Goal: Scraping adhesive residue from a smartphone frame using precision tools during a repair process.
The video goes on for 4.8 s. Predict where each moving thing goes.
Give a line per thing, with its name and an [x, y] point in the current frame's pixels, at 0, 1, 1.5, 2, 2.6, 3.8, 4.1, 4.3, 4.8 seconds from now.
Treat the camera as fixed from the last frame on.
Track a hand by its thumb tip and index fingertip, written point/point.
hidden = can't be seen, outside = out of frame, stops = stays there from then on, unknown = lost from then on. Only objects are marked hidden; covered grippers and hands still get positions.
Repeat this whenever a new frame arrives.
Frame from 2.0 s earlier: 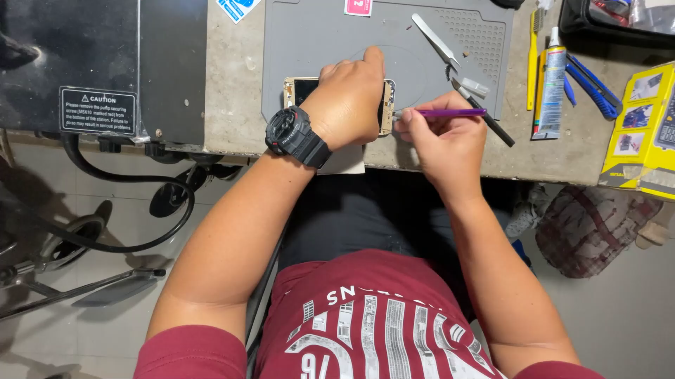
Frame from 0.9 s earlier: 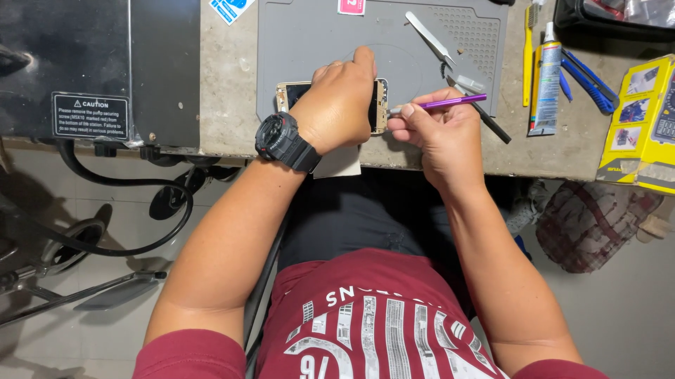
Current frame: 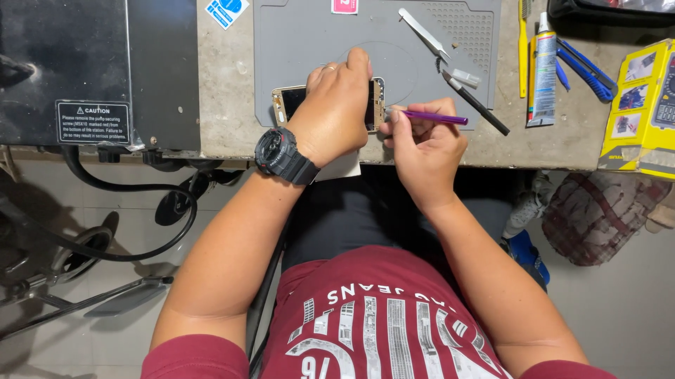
gold smartphone: [328, 109] [328, 111] [326, 112] [327, 113] [340, 112] stops
purple precision knife: [428, 116] [433, 97] [433, 101] [433, 103] [454, 109] [457, 104] [481, 86] [441, 65] [423, 66]
left hand: [346, 117]/[364, 86] [334, 119]/[364, 88] [336, 118]/[362, 87] [369, 139]/[359, 86] [386, 138]/[369, 83] [394, 133]/[378, 80] [389, 134]/[378, 81] [389, 134]/[381, 82] [385, 140]/[377, 85]
right hand: [398, 110]/[413, 115] [401, 104]/[414, 99] [402, 104]/[414, 102] [396, 106]/[414, 106] [408, 110]/[427, 108] [416, 109]/[431, 105] [438, 99]/[448, 94] [429, 100]/[435, 104] [438, 50]/[440, 42]

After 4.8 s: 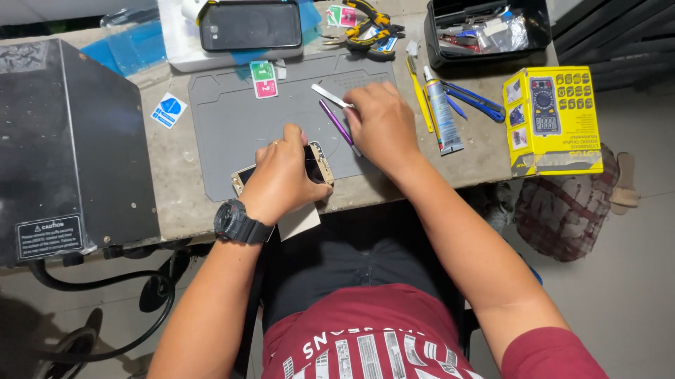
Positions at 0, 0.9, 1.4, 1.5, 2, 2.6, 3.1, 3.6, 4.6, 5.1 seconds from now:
silver tweezers: [334, 98] [355, 177] [348, 190] [343, 191] [339, 189] [353, 185] [404, 129] [394, 108] [334, 187] [350, 172]
right hand: [349, 111]/[348, 105] [338, 177]/[349, 173] [331, 183]/[339, 184] [331, 183]/[337, 185] [333, 182]/[335, 187] [342, 174]/[350, 180] [392, 120]/[402, 125] [381, 106]/[391, 104] [332, 183]/[335, 184] [338, 169]/[347, 170]

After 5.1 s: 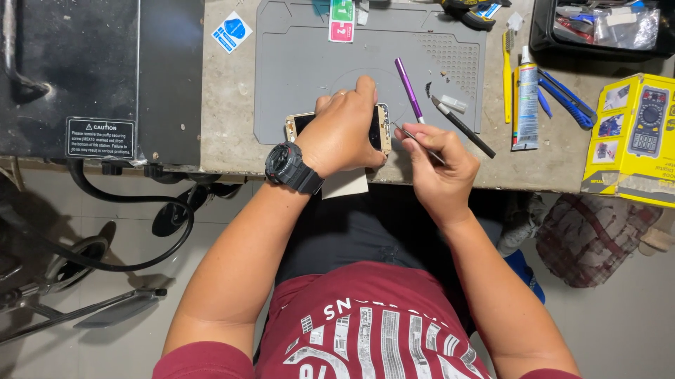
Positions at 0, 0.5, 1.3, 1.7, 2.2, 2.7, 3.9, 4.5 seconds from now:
silver tweezers: [422, 145] [470, 123] [505, 90] [412, 171] [405, 169] [402, 165] [484, 101] [471, 114]
right hand: [404, 139]/[412, 143] [450, 111]/[460, 116] [483, 82]/[496, 80] [394, 161]/[403, 160] [393, 156]/[398, 158] [394, 154]/[397, 159] [469, 92]/[478, 90] [466, 110]/[471, 109]

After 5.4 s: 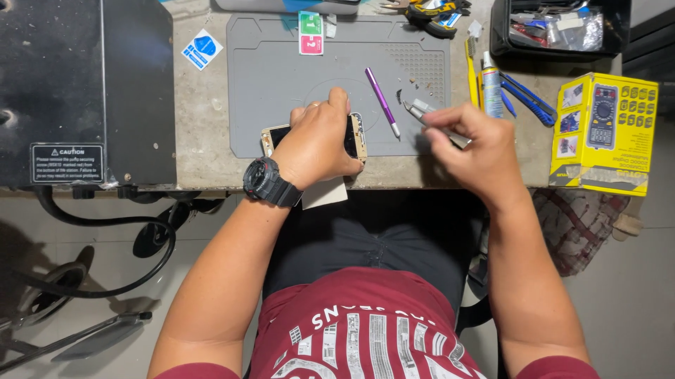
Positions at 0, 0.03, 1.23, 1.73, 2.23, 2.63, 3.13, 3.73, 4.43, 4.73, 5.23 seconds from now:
silver tweezers: [447, 134] [442, 140] [380, 163] [382, 162] [381, 162] [380, 160] [380, 168] [370, 162] [375, 160] [375, 156] [373, 153]
right hand: [429, 133]/[433, 126] [423, 141]/[426, 132] [369, 153]/[374, 157] [369, 151]/[375, 156] [369, 150]/[375, 158] [372, 149]/[376, 156] [370, 157]/[375, 163] [364, 155]/[366, 161] [373, 157]/[374, 161] [378, 154]/[377, 158] [379, 150]/[377, 156]

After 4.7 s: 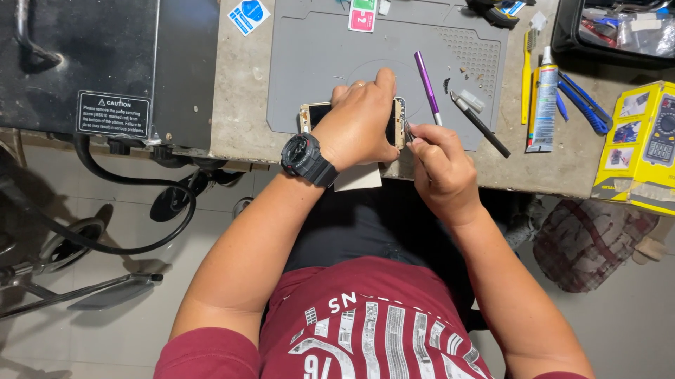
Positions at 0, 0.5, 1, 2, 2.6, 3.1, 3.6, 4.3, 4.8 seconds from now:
silver tweezers: [415, 145] [414, 142] [421, 139] [514, 98] [501, 100] [506, 100] [503, 103] [472, 126] [449, 145]
right hand: [418, 143]/[417, 147] [420, 139]/[417, 145] [421, 135]/[422, 142] [509, 89]/[517, 93] [496, 104]/[508, 101] [504, 96]/[510, 96] [510, 103]/[493, 87] [521, 118]/[496, 94] [425, 162]/[442, 123]

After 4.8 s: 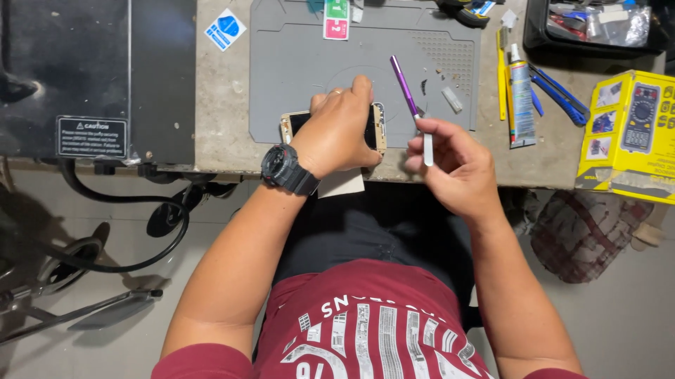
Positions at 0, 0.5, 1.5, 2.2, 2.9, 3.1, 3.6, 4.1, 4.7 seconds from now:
silver tweezers: [428, 145] [431, 136] [404, 151] [404, 149] [402, 148] [402, 147] [405, 144] [411, 147] [400, 152]
right hand: [407, 163]/[420, 125] [409, 136]/[421, 125] [390, 136]/[395, 144] [390, 136]/[396, 143] [396, 137]/[399, 145] [396, 137]/[399, 144] [397, 135]/[403, 141] [397, 139]/[406, 143] [392, 138]/[396, 145]

